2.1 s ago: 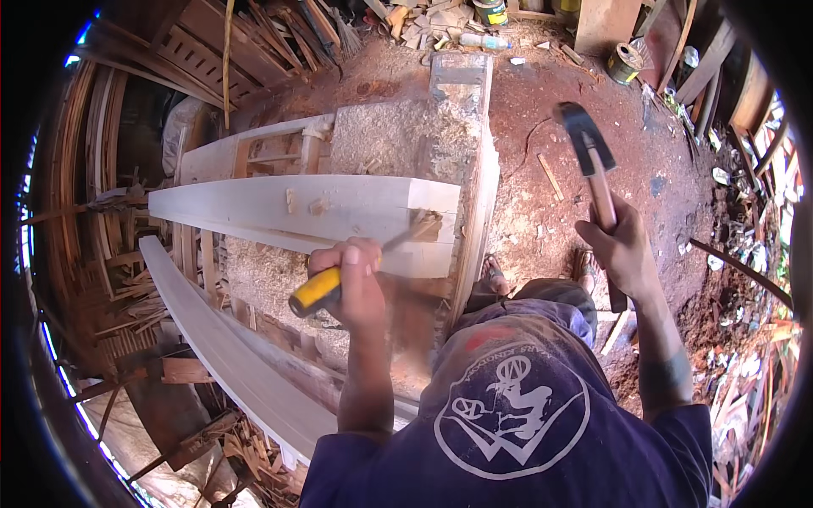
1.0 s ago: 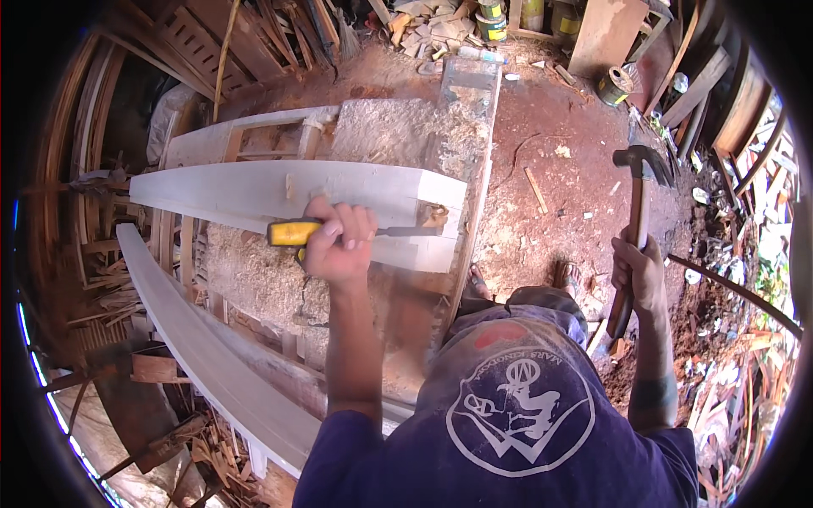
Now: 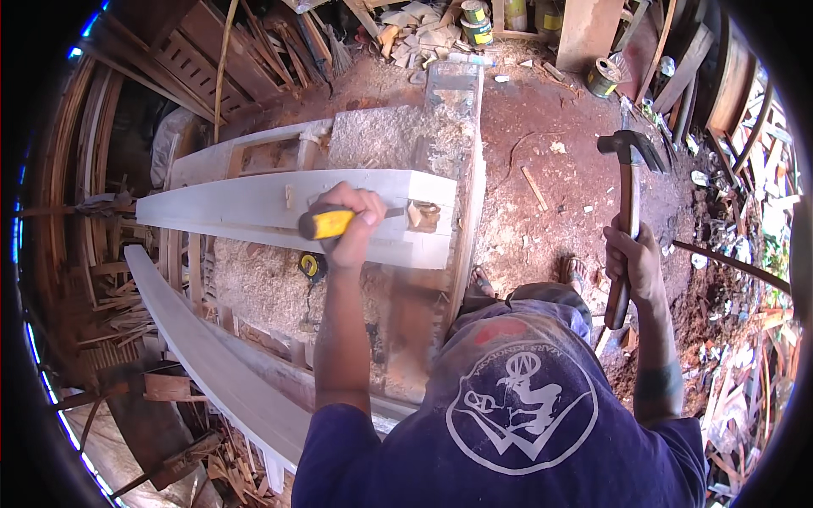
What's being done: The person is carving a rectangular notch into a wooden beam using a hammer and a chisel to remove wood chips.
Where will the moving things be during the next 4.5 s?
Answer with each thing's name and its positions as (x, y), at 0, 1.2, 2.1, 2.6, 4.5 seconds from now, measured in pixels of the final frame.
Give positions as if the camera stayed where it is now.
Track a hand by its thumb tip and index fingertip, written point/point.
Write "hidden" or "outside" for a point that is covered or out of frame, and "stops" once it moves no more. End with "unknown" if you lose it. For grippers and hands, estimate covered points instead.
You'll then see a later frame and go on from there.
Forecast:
yellow-handled chisel: (356, 218) (397, 203) (403, 196) (405, 193) hidden
claw hammer with wooden handle: (630, 213) (624, 208) (462, 198) (513, 174) (429, 197)
left hand: (371, 212)/(358, 220) (413, 197)/(404, 203) (426, 190)/(416, 197) (432, 190)/(426, 194) (417, 182)/(408, 193)
right hand: (608, 230)/(619, 238) (606, 228)/(614, 236) (505, 207)/(501, 186) (543, 217)/(538, 199) (494, 200)/(483, 177)

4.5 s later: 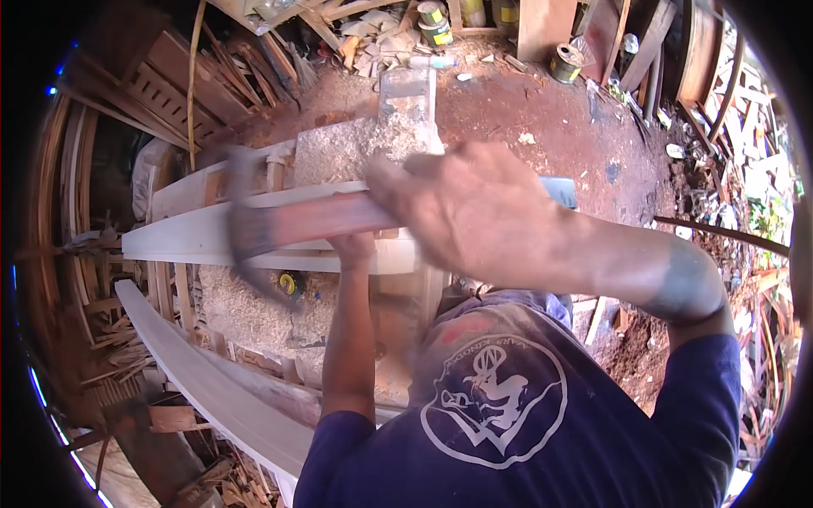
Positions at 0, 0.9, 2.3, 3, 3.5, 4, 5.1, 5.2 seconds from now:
yellow-handled chisel: hidden (352, 201) hidden (364, 240) (348, 222) hidden (338, 218) (338, 230)
claw hammer with wooden handle: (362, 211) (573, 148) (380, 197) (464, 153) (476, 162) (410, 198) (505, 142) (494, 142)
left hand: (371, 193)/(364, 205) (390, 188)/(383, 204) (366, 183)/(362, 191) (376, 222)/(370, 232) (362, 202)/(356, 217) (367, 193)/(363, 202) (355, 194)/(344, 213) (357, 206)/(347, 224)
right hand: (426, 205)/(411, 185) (560, 183)/(566, 183) (437, 200)/(433, 175) (497, 188)/(493, 169) (510, 194)/(510, 179) (433, 192)/(424, 158) (524, 175)/(526, 165) (516, 176)/(518, 165)

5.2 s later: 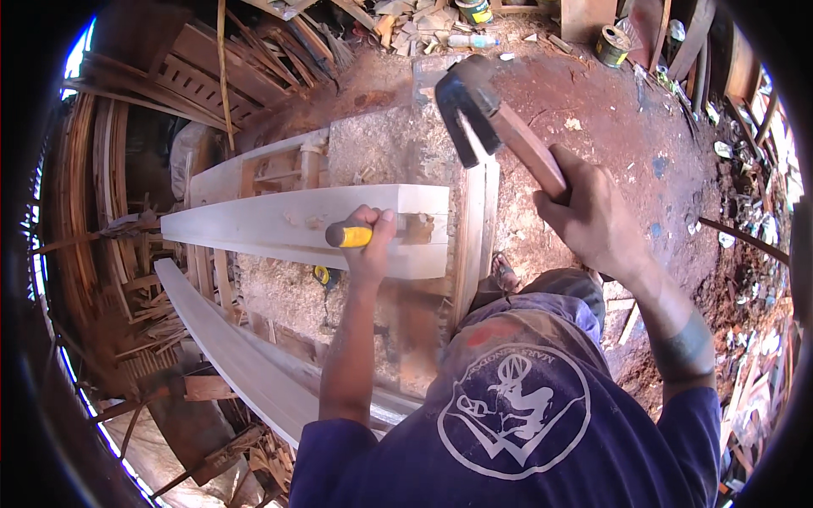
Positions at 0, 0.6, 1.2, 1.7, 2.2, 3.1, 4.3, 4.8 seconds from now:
yellow-handled chisel: (367, 235) (380, 237) (379, 252) (460, 253) (445, 233) (503, 242) (489, 240) (488, 232)
claw hammer with wooden handle: (531, 155) (430, 221) (492, 163) (627, 186) (654, 218) (682, 294) (617, 273) (647, 291)
left hand: (387, 211)/(376, 229) (391, 219)/(385, 228) (397, 235)/(391, 242) (474, 233)/(461, 235) (471, 222)/(459, 231) (519, 247)/(521, 233) (503, 244)/(507, 231) (503, 236)/(499, 227)
right hand: (553, 196)/(557, 183) (469, 221)/(464, 195) (533, 203)/(524, 183) (608, 213)/(617, 214) (631, 232)/(637, 238) (658, 290)/(658, 296) (592, 292)/(596, 295) (605, 291)/(603, 293)

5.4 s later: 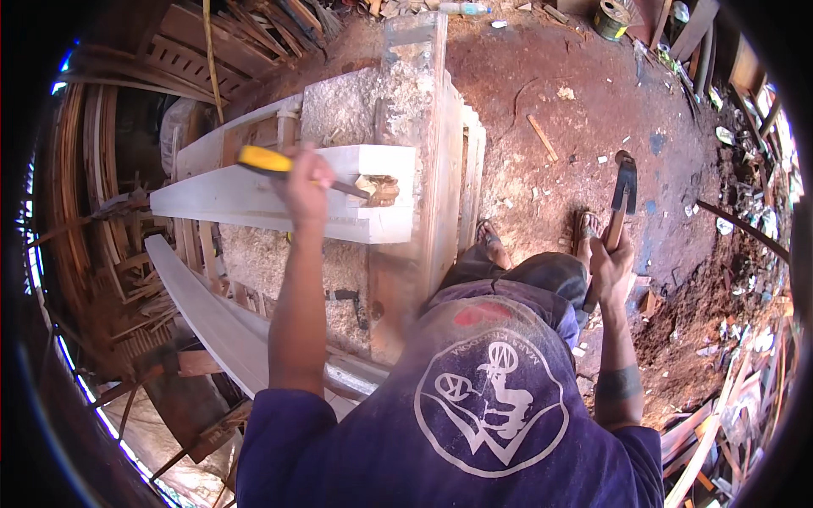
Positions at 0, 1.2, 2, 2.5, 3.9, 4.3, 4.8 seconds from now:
yellow-handled chisel: (305, 174) (463, 205) (460, 207) (438, 197) (463, 188) stops
claw hammer with wooden handle: (616, 226) (655, 293) (628, 292) (649, 252) (635, 255) (556, 238) (616, 236)
left hand: (321, 149)/(321, 167) (482, 209)/(487, 191) (475, 208)/(479, 199) (442, 192)/(445, 175) (478, 192)/(484, 180) stops
right hand: (596, 240)/(599, 236) (613, 265)/(614, 270) (585, 271)/(585, 270) (619, 253)/(618, 259) (612, 258)/(616, 264) (553, 260)/(558, 258) (590, 248)/(592, 253)

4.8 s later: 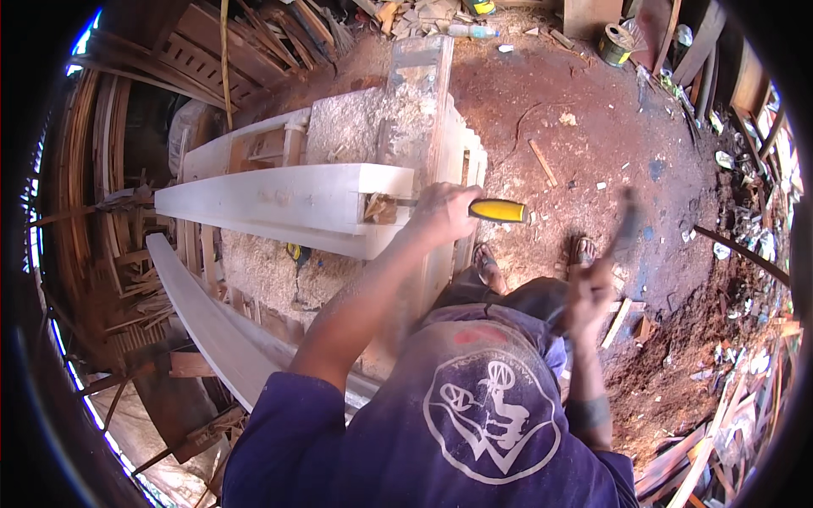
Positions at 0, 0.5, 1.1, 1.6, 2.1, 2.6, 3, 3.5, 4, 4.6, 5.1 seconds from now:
yellow-handled chisel: (457, 207) (455, 206) (448, 203) (432, 206) (420, 214) (299, 207) (322, 222) (349, 157) (317, 218) (316, 224) (326, 189)
claw hammer with wooden handle: (607, 260) (666, 294) (526, 258) (551, 255) (592, 255) (606, 231) (624, 208) (621, 185) (653, 202) (593, 170) (457, 148)
left hand: (472, 210)/(478, 200) (471, 208)/(470, 201) (460, 209)/(469, 193) (445, 208)/(448, 195) (422, 218)/(422, 207) (284, 184)/(304, 199) (305, 202)/(323, 210) (337, 134)/(350, 153) (301, 195)/(318, 206) (321, 201)/(313, 207) (343, 164)/(339, 182)
right hand: (581, 271)/(583, 277) (633, 277)/(627, 292) (529, 280)/(532, 276) (539, 277)/(542, 278) (564, 272)/(569, 279) (582, 243)/(590, 249) (602, 221)/(611, 229) (599, 206)/(610, 213) (631, 216)/(641, 222) (573, 191)/(586, 196) (486, 176)/(501, 158)

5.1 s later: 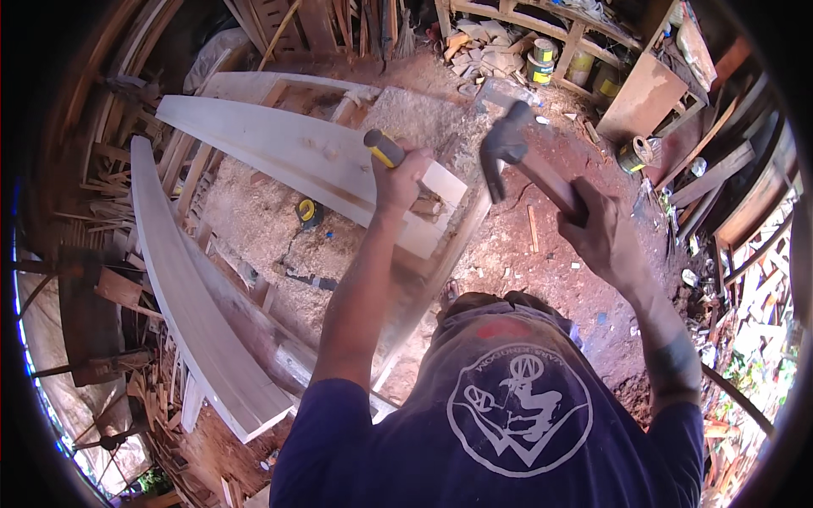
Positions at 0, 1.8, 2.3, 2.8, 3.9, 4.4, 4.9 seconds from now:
yellow-handled chisel: (400, 168) (423, 251) (398, 177) (412, 175) (383, 236) (395, 178) (419, 166)
claw hammer with wooden handle: (554, 187) (602, 203) (609, 197) (468, 147) (546, 171) (577, 172) (561, 143)
left hand: (427, 154)/(416, 167) (437, 231)/(433, 238) (418, 166)/(406, 179) (430, 166)/(426, 171) (397, 220)/(395, 227) (419, 160)/(406, 177) (439, 150)/(429, 162)
right hand: (567, 214)/(580, 206) (595, 225)/(605, 223) (600, 219)/(610, 221) (521, 178)/(523, 162) (558, 212)/(561, 200) (586, 209)/(593, 204) (578, 175)/(589, 166)

